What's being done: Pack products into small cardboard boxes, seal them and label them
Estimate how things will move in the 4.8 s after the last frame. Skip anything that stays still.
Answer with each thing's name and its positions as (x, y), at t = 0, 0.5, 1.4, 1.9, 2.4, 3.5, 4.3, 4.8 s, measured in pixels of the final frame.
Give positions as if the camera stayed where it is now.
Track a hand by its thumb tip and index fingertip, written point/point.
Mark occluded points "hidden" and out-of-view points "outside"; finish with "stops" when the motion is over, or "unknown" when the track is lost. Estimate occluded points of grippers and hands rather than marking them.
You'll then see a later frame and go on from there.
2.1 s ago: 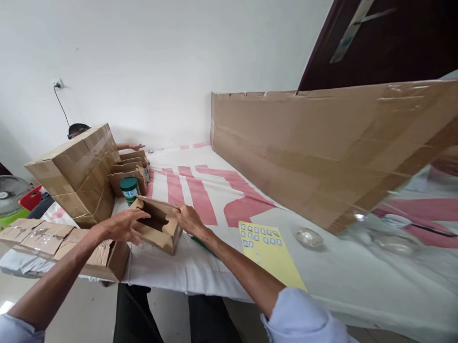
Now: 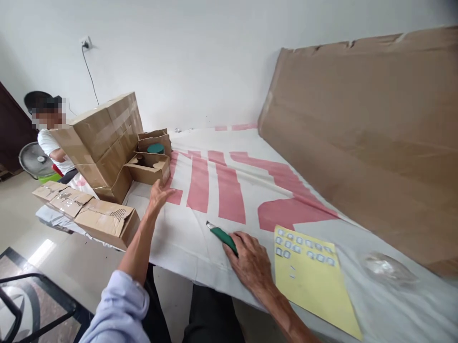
small cardboard box: (107, 223) (113, 227) (168, 232) (166, 237) (175, 238) (182, 228) (194, 219) (172, 224)
green utility knife: (223, 236) (222, 237) (225, 238) (230, 251) (229, 241) stops
right hand: (226, 243)/(225, 236) (226, 244)/(226, 238) (228, 245)/(227, 237) (229, 240)/(230, 231) (212, 231)/(214, 221) (146, 243)/(148, 240) unknown

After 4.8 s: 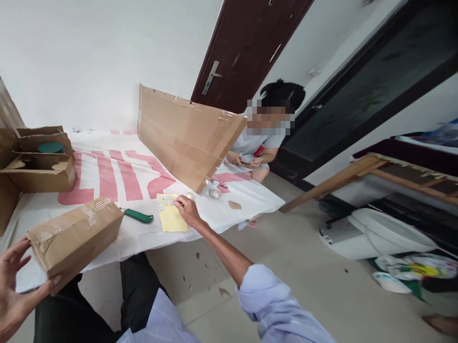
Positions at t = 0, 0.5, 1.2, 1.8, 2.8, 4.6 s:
small cardboard box: (93, 225) (76, 238) (80, 244) (79, 247) (78, 248) (78, 255)
green utility knife: (137, 215) (137, 215) (137, 215) (113, 211) (113, 205) (132, 231)
right hand: (174, 201)/(175, 207) (168, 207)/(168, 212) (154, 216)/(152, 215) (120, 208)/(119, 212) (111, 205)/(124, 205) unknown

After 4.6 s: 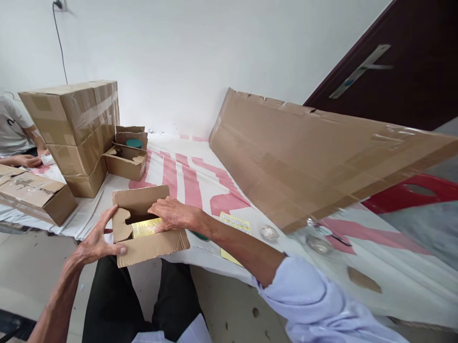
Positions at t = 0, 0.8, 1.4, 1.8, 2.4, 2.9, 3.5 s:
small cardboard box: (147, 229) (149, 219) (154, 216) stops
yellow snack box: hidden (147, 196) (161, 176) (148, 177) (140, 154) (137, 166) (139, 161)
left hand: (126, 246)/(120, 205) (129, 229)/(120, 190) (128, 211)/(124, 184) (134, 173)/(128, 162) (128, 157)/(121, 158) (126, 169)/(123, 174) (128, 163)/(123, 165)

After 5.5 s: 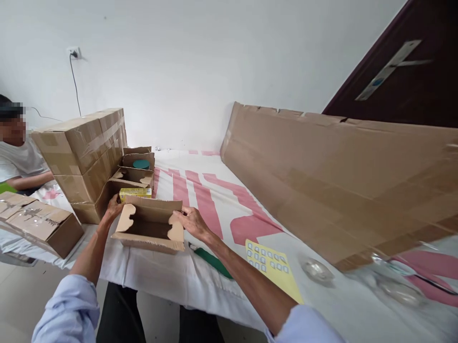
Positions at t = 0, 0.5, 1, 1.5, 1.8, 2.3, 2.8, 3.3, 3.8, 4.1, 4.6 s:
small cardboard box: (132, 180) (132, 180) (132, 180) (132, 180) (140, 165) (147, 152) stops
small cardboard box: (150, 226) (127, 209) (128, 203) (131, 197) (135, 185) (141, 170) stops
small cardboard box: (50, 228) (50, 228) (50, 228) (50, 228) (50, 228) (50, 228) (50, 228) (55, 232) (55, 234) (106, 248) (138, 250)
green utility knife: (212, 261) (212, 261) (203, 253) (206, 250) (207, 249) (207, 246) (208, 250) (207, 259) (207, 261) (206, 262) (201, 255)
right hand: (173, 212)/(176, 220) (153, 199)/(152, 198) (201, 250)/(201, 242) (205, 254)/(204, 249) (206, 254)/(204, 249) (207, 254)/(206, 249) (208, 257)/(208, 253) (206, 260)/(207, 257) (206, 261)/(206, 257) (206, 261)/(206, 256) (202, 255)/(200, 252)

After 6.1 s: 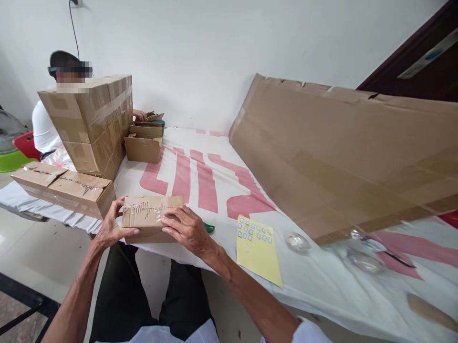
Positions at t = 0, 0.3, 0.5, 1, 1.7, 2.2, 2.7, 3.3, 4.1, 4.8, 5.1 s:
small cardboard box: (152, 219) (153, 219) (157, 219) (162, 220) (165, 217) (159, 224) (160, 223) (164, 217) (154, 212) (156, 214) (157, 216)
left hand: (139, 231)/(126, 209) (139, 231)/(127, 210) (136, 230)/(128, 212) (145, 237)/(138, 209) (152, 241)/(141, 206) (164, 239)/(154, 202) (167, 240)/(159, 201) (146, 234)/(134, 201) (138, 222)/(131, 200) (141, 227)/(129, 206) (139, 227)/(130, 206)
right hand: (164, 225)/(159, 224) (176, 215)/(170, 216) (192, 208)/(191, 206) (183, 211)/(180, 197) (182, 208)/(176, 196) (156, 221)/(150, 217) (156, 218)/(158, 220) (234, 192)/(232, 198) (268, 231)/(264, 234) (258, 233)/(254, 239) (245, 227)/(240, 226)

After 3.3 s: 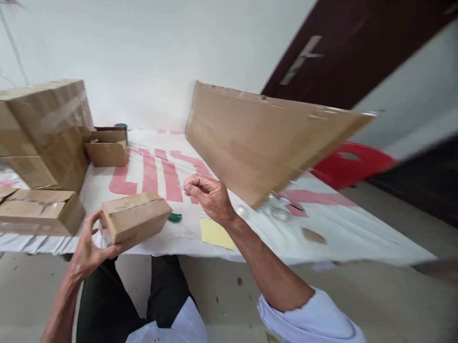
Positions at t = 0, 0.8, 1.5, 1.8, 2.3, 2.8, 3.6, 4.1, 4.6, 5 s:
small cardboard box: (136, 220) (129, 217) (130, 219) (131, 221) (134, 224) (135, 228) (139, 229) (137, 228) (139, 227) (134, 226)
green utility knife: (175, 217) (175, 217) (175, 217) (175, 217) (169, 212) (132, 207) (124, 212) (134, 210) (167, 200) (174, 217)
left hand: (120, 241)/(104, 211) (111, 232)/(101, 210) (114, 235)/(100, 217) (112, 236)/(101, 217) (111, 239)/(104, 221) (114, 243)/(107, 219) (117, 250)/(109, 222) (118, 244)/(109, 222) (118, 244)/(110, 219) (111, 246)/(104, 211)
right hand: (186, 186)/(186, 191) (223, 213)/(221, 216) (217, 216)/(216, 222) (207, 213)/(204, 214) (170, 216)/(170, 216) (139, 205)/(138, 209) (128, 207)/(134, 212) (134, 205)/(145, 205) (163, 196)/(172, 198) (177, 218)/(175, 216)

